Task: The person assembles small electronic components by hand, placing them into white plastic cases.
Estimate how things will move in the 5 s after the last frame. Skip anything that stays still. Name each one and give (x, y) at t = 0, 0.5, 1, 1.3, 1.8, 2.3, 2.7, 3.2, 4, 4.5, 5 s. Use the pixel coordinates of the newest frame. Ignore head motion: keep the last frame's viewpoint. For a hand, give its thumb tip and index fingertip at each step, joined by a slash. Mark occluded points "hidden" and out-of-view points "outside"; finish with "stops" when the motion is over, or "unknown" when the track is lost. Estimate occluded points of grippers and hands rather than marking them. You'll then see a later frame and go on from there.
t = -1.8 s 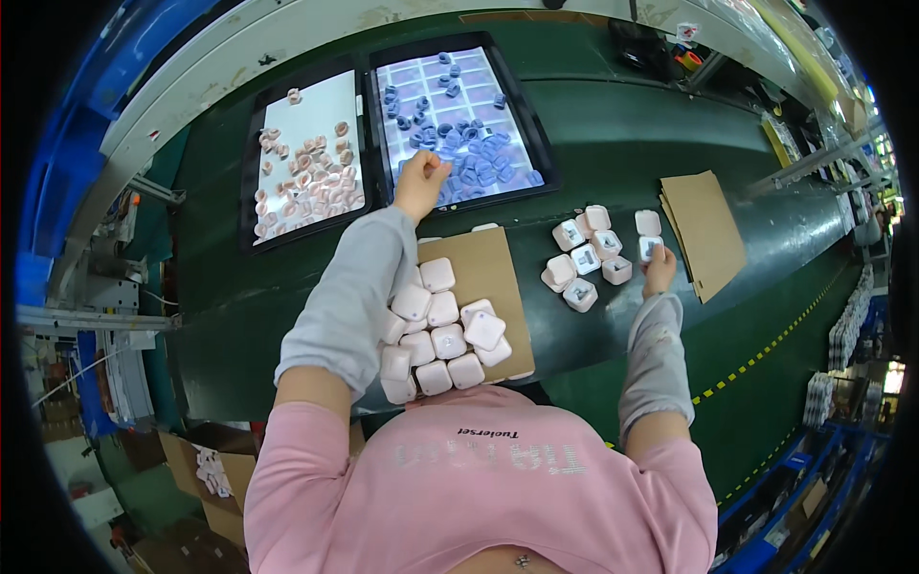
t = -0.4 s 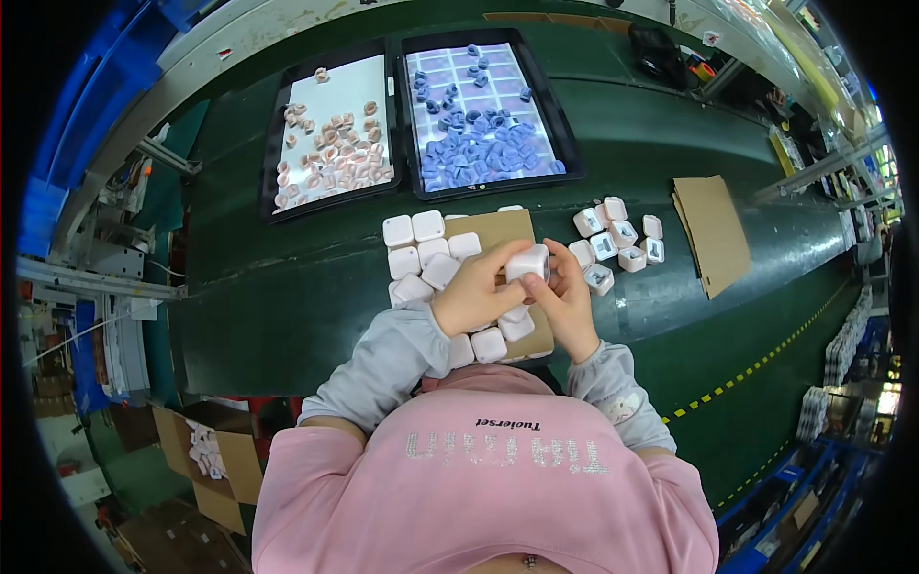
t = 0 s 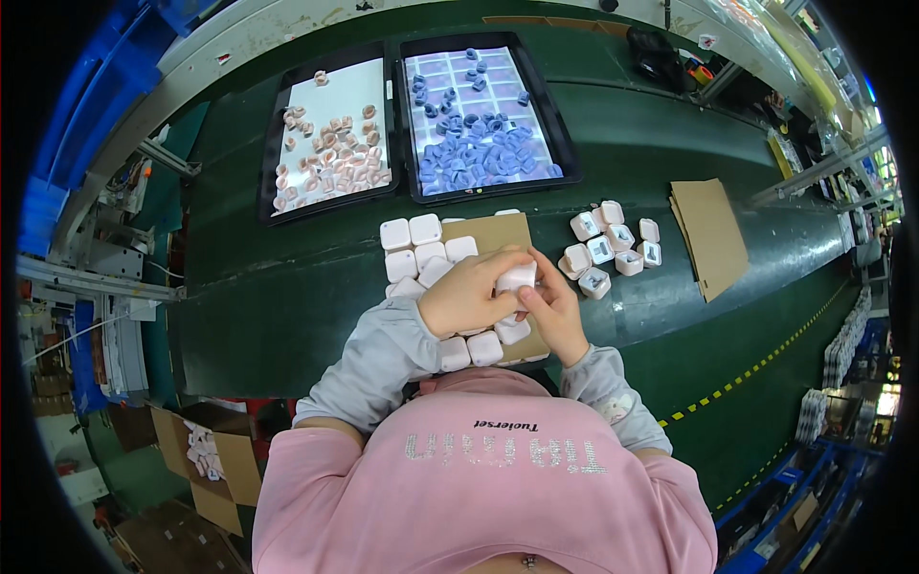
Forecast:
white hinged plastic case: (515, 276) (536, 273) (535, 295) (562, 281) (628, 260) stops
white hinged plastic case: (507, 307) (507, 307) (507, 307) (507, 307) (507, 307) (546, 273) (536, 272) (543, 284) (558, 271) (554, 289) (621, 285)
small blue plastic insert: hidden (538, 271) (536, 296) (533, 259) hidden hidden hidden hidden hidden hidden hidden
small blue plastic insert: hidden hidden hidden hidden hidden hidden hidden hidden (549, 273) (556, 290) (484, 172)
left hand: (516, 294)/(532, 257) (488, 277)/(515, 257) (524, 313)/(515, 298) (523, 275)/(512, 260) (508, 263)/(515, 229) (544, 299)/(558, 246) (530, 292)/(544, 249) (535, 301)/(552, 265) (533, 287)/(538, 264) (538, 305)/(536, 294) (485, 189)/(475, 186)
right hand: (518, 293)/(528, 253) (568, 258)/(529, 246) (543, 277)/(521, 268) (580, 263)/(550, 258) (627, 255)/(636, 251) (575, 263)/(551, 248) (536, 284)/(552, 251) (537, 296)/(548, 259) (561, 261)/(551, 240) (566, 267)/(535, 259) (641, 280)/(623, 276)

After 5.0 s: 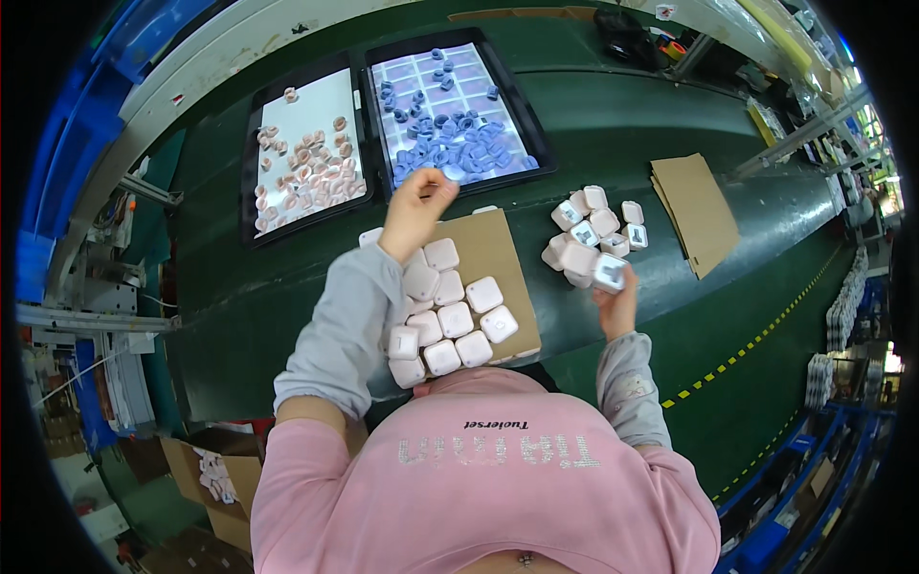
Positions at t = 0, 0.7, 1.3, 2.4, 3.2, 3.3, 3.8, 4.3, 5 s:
white hinged plastic case: (442, 254) (485, 256) (522, 259) (506, 266) (538, 279) (532, 280) (549, 292) (600, 261) (583, 236)
white hinged plastic case: (484, 294) (484, 294) (484, 294) (484, 294) (484, 294) (484, 294) (484, 294) (484, 294) (529, 273)
small blue plastic insert: hidden hidden hidden hidden (534, 274) (525, 278) (541, 300) (445, 162) hidden
left hand: (455, 190)/(446, 189) (454, 272)/(451, 248) (521, 281)/(530, 234) (505, 286)/(513, 238) (517, 302)/(521, 276) (527, 309)/(515, 279) (554, 323)/(536, 310) (457, 167)/(436, 158) (517, 298)/(515, 246)
right hand: (627, 265)/(608, 262) (620, 280)/(636, 262) (541, 247)/(530, 228) (514, 283)/(520, 238) (561, 260)/(525, 246) (553, 260)/(524, 247) (547, 280)/(521, 281) (615, 252)/(603, 250) (576, 258)/(563, 251)

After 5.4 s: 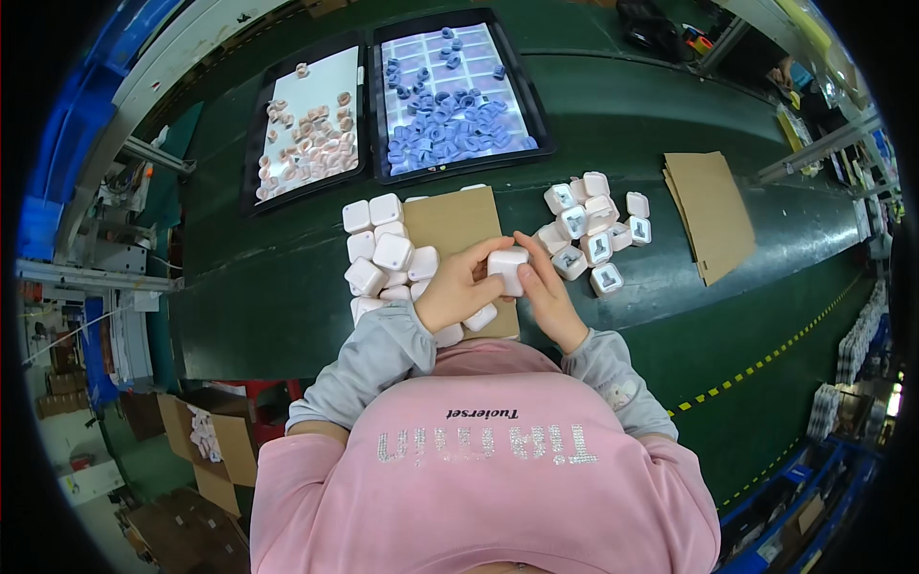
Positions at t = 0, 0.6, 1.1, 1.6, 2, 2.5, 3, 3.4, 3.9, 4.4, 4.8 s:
white hinged plastic case: (507, 271) (534, 271) (533, 281) (580, 250) (637, 212) (625, 198) stops
white hinged plastic case: (481, 316) (481, 316) (481, 316) (481, 316) (481, 316) (498, 304) (525, 270) (513, 271) (534, 272) (534, 279) (617, 232)
small blue plastic insert: hidden (532, 269) (522, 285) (507, 216) hidden hidden hidden hidden hidden hidden hidden
small blue plastic insert: hidden hidden hidden hidden hidden hidden hidden hidden (532, 273) (529, 299) (454, 163)
left hand: (503, 287)/(512, 243) (487, 287)/(511, 251) (514, 301)/(511, 279) (503, 236)/(489, 224) (488, 290)/(498, 255) (496, 310)/(504, 283) (523, 295)/(530, 239) (504, 285)/(523, 244) (496, 283)/(520, 265) (526, 322)/(525, 294) (464, 181)/(456, 172)
right hand: (521, 267)/(516, 238) (565, 254)/(533, 236) (526, 272)/(516, 251) (605, 242)/(584, 244) (648, 206)/(651, 211) (525, 269)/(524, 268) (537, 262)/(527, 241) (511, 286)/(520, 244) (563, 252)/(524, 234) (533, 272)/(517, 253) (629, 226)/(624, 221)

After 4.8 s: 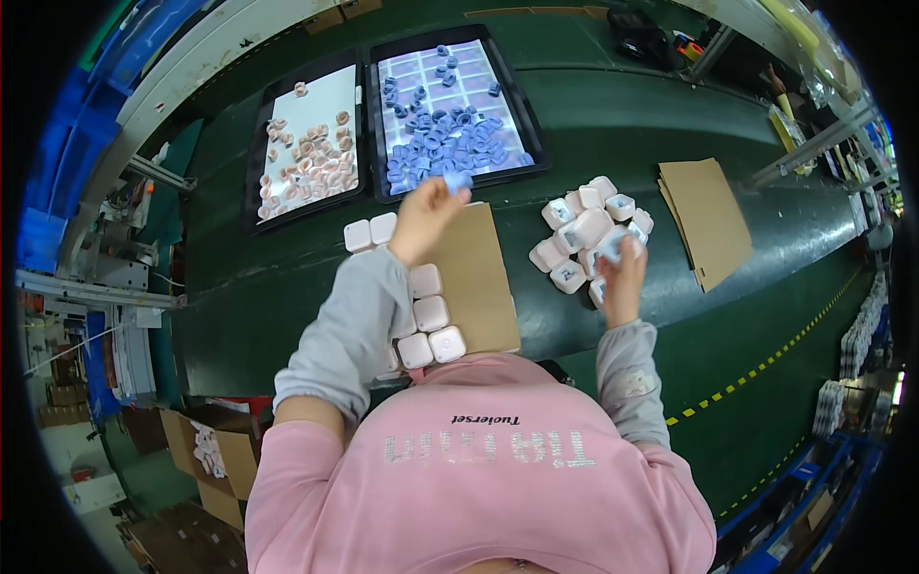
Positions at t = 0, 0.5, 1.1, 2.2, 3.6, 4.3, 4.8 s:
white hinged plastic case: (616, 245) (632, 223) (629, 224) (629, 224) hidden hidden hidden
white hinged plastic case: (425, 280) (435, 281) (527, 268) (517, 279) (628, 232) (555, 248) (554, 248)
white hinged plastic case: (383, 227) (383, 227) (383, 227) (383, 227) hidden (389, 220) (465, 233)
left hand: (466, 199)/(458, 190) (430, 302)/(442, 269) (516, 286)/(531, 244) (515, 293)/(523, 242) (457, 180)/(438, 154) (410, 225)/(373, 214) (469, 228)/(456, 227)
right hand: (628, 240)/(623, 235) (633, 240)/(649, 229) (537, 257)/(522, 237) (521, 286)/(529, 242) (638, 231)/(638, 224) (557, 251)/(572, 222) (509, 290)/(510, 251)

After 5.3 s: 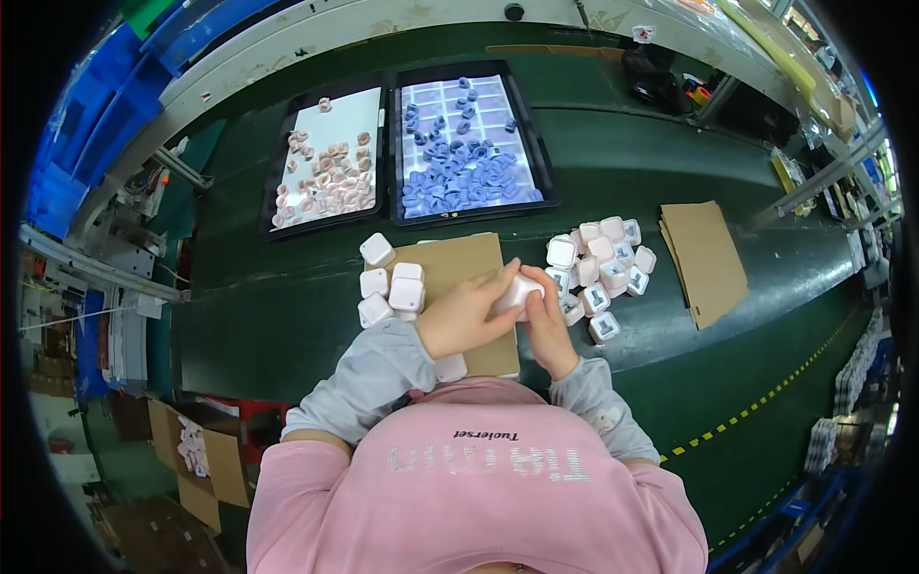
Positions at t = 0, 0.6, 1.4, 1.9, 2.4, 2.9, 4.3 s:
white hinged plastic case: (520, 296) (527, 303) (532, 296) (612, 276) (604, 267) hidden hidden
white hinged plastic case: (376, 250) (376, 250) (376, 250) (379, 248) (380, 247) (526, 268) (534, 274)
small blue plastic insert: hidden hidden (530, 301) (457, 191) hidden hidden hidden
left hand: (513, 309)/(518, 262) (511, 325)/(526, 278) (519, 313)/(524, 294) (477, 203)/(468, 187) (396, 260)/(373, 237) (513, 297)/(523, 241) (525, 284)/(525, 251)
right hand: (533, 291)/(522, 271) (521, 306)/(525, 281) (559, 277)/(532, 265) (625, 276)/(623, 268) (586, 284)/(599, 263) (529, 275)/(530, 244) (570, 272)/(567, 243)

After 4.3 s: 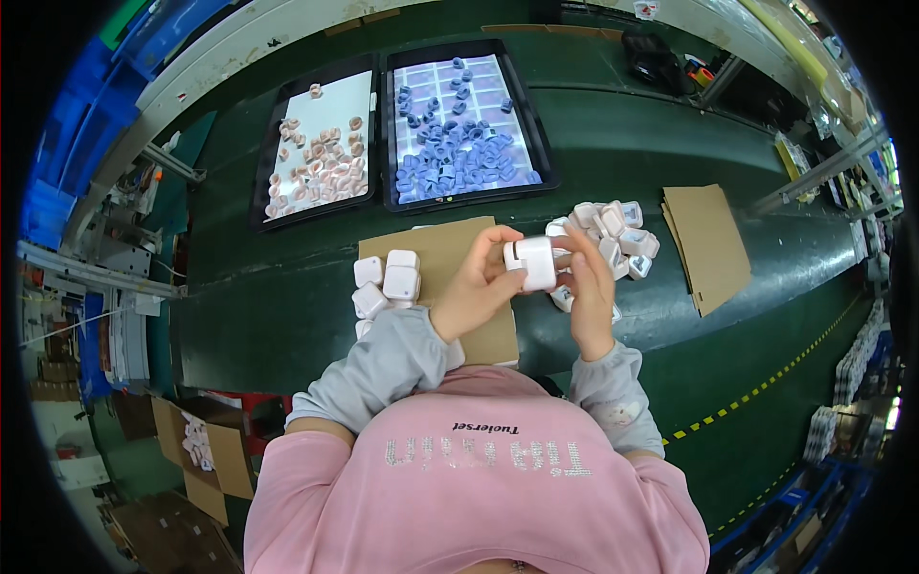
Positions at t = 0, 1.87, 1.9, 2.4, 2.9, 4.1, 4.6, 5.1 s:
white hinged plastic case: (533, 264) (610, 267) (608, 264) (547, 295) (496, 298) (494, 261) (485, 270) (494, 259)
small blue plastic insert: hidden (544, 197) (548, 207) (542, 272) (507, 271) (507, 267) (534, 183) hidden
white inner case liner: hidden (551, 208) (556, 218) (538, 269) (502, 279) (498, 266) (488, 271) (496, 261)
left hand: (525, 272)/(524, 237) (524, 178)/(537, 193) (535, 190)/(543, 204) (531, 277)/(526, 254) (493, 251)/(513, 257) (489, 263)/(500, 234) (478, 270)/(484, 254) (496, 264)/(499, 243)
right hand: (571, 260)/(568, 229) (633, 268)/(628, 259) (630, 265)/(622, 255) (559, 277)/(547, 257) (511, 294)/(523, 259) (498, 280)/(512, 256) (537, 176)/(537, 185) (504, 283)/(506, 244)

